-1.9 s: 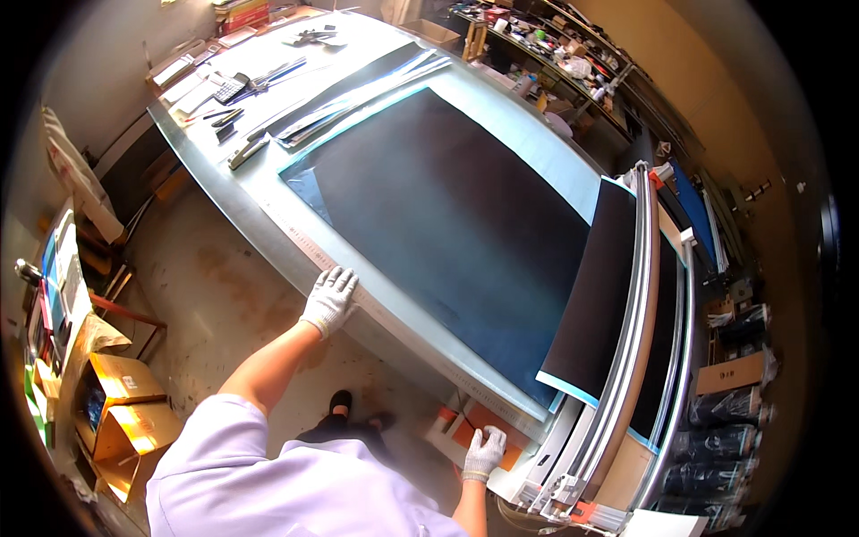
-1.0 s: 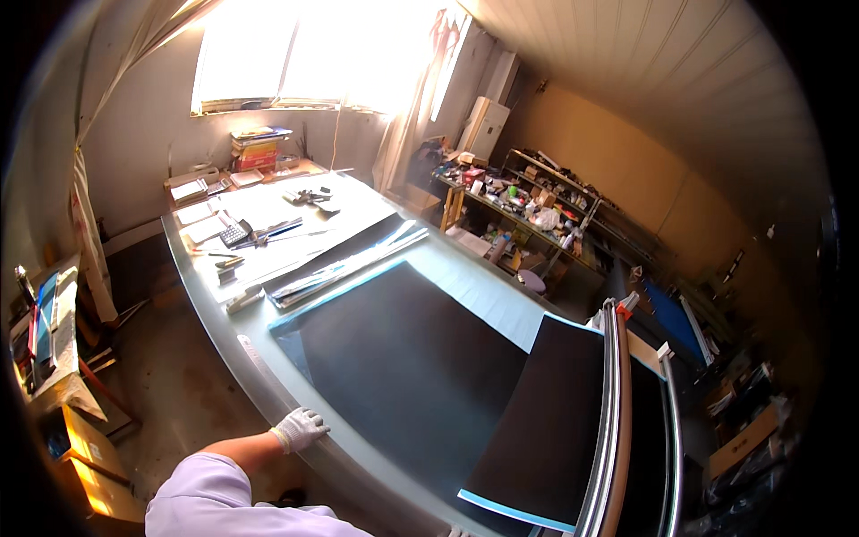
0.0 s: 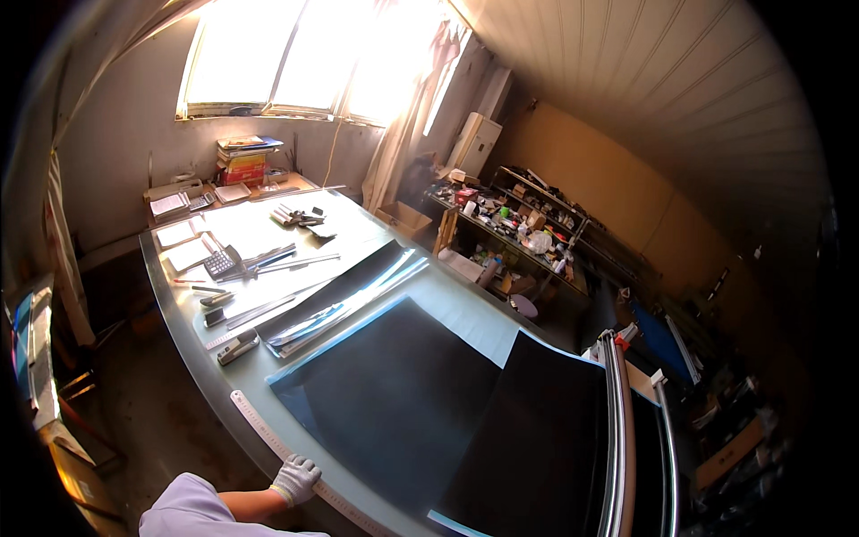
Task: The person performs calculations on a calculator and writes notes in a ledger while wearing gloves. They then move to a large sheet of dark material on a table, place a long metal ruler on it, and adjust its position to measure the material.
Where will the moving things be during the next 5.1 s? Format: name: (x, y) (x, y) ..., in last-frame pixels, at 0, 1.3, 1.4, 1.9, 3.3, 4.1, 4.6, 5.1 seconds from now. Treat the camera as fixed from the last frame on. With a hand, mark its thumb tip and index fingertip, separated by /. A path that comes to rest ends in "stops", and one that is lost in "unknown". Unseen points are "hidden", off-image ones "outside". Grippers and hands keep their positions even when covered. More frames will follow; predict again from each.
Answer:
long metal ruler: (323, 491) (323, 491) (323, 491) (323, 491) (323, 491) (362, 526) (381, 534) (451, 511)
left hand: (315, 484)/(315, 477) (307, 480)/(307, 476) (307, 480)/(307, 475) (307, 480)/(307, 475) (305, 479)/(306, 476) (302, 473)/(302, 472) (311, 490)/(331, 484) (378, 477)/(403, 469)
right hand: outside outside outside outside outside outside outside (497, 536)/outside

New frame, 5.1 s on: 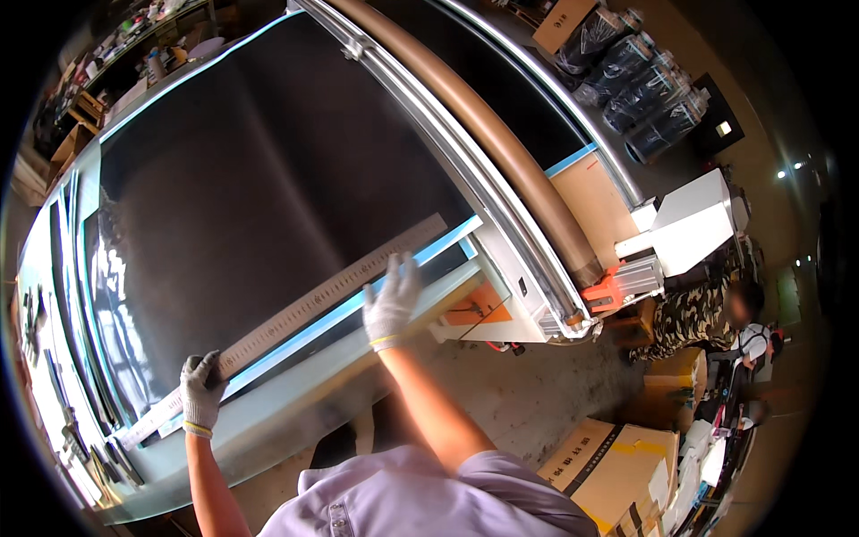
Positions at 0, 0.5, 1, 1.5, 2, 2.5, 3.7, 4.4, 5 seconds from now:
long metal ruler: (302, 310) (325, 280) (314, 295) (325, 285) (295, 301) (214, 347) (181, 366) (186, 365) (190, 358)
dark film sheet with blue edges: (255, 188) (255, 188) (255, 188) (255, 188) (260, 222) (202, 226) (116, 319) stops
left hand: (224, 385)/(217, 355) (262, 339)/(259, 308) (230, 357)/(231, 325) (229, 360)/(230, 325) (240, 351)/(237, 316) (211, 419)/(208, 432) (138, 419)/(127, 408) (136, 414)/(127, 403) (138, 410)/(128, 397)
right hand: (368, 285)/(396, 254) (414, 261)/(429, 239) (402, 274)/(411, 252) (414, 258)/(429, 234) (422, 253)/(431, 233) (406, 273)/(418, 271) (235, 345)/(221, 323) stops

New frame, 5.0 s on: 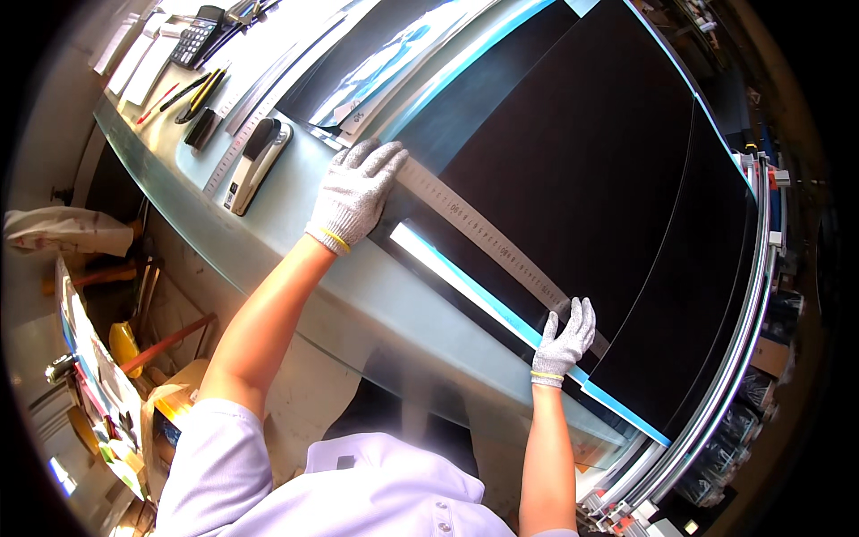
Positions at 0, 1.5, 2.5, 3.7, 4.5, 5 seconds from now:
long metal ruler: (517, 262) (455, 333) (460, 332) (450, 328) stops
dark film sheet with blue edges: (691, 268) (691, 268) (691, 268) (691, 268) (694, 324) (669, 307)
left hand: (386, 181)/(401, 155) (261, 262)/(267, 255) (450, 358)/(463, 337) (458, 288)/(465, 254) (440, 270)/(442, 236) (457, 287)/(448, 260)
right hand: (556, 315)/(578, 299) (445, 373)/(456, 351) (616, 404)/(628, 403) (641, 423)/(641, 407) (637, 409)/(628, 402) (642, 420)/(639, 414)

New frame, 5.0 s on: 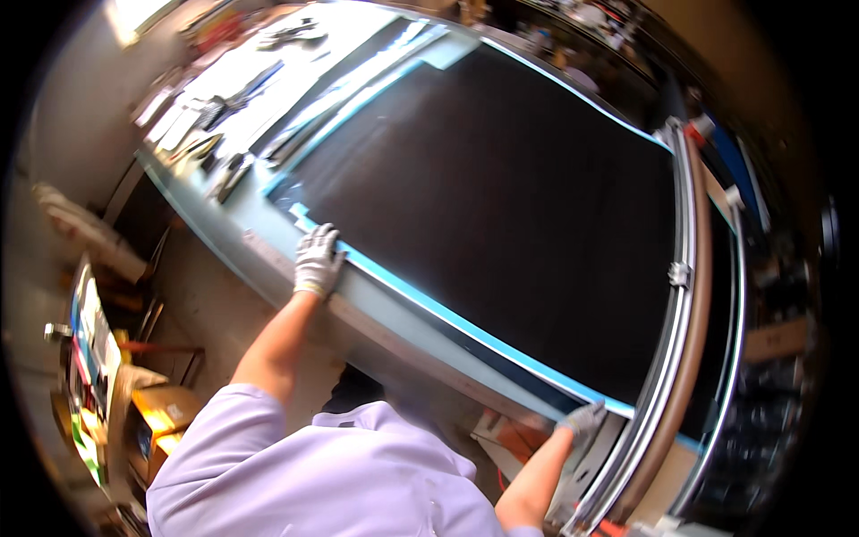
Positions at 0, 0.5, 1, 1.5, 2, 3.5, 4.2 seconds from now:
dark film sheet with blue edges: (503, 215) (498, 206) (485, 205) (532, 220) (542, 235) (536, 208) (536, 208)
left hand: (344, 253)/(334, 232) (347, 253)/(333, 228) (344, 250)/(323, 227) (332, 244)/(312, 221) (326, 239)/(309, 216) (331, 243)/(313, 221) (335, 247)/(316, 223)
right hand: (605, 401)/(604, 401) (601, 390)/(600, 394) (592, 388)/(592, 391) (608, 399)/(607, 396) (595, 395)/(594, 401) (572, 397)/(581, 402) (580, 401)/(590, 395)

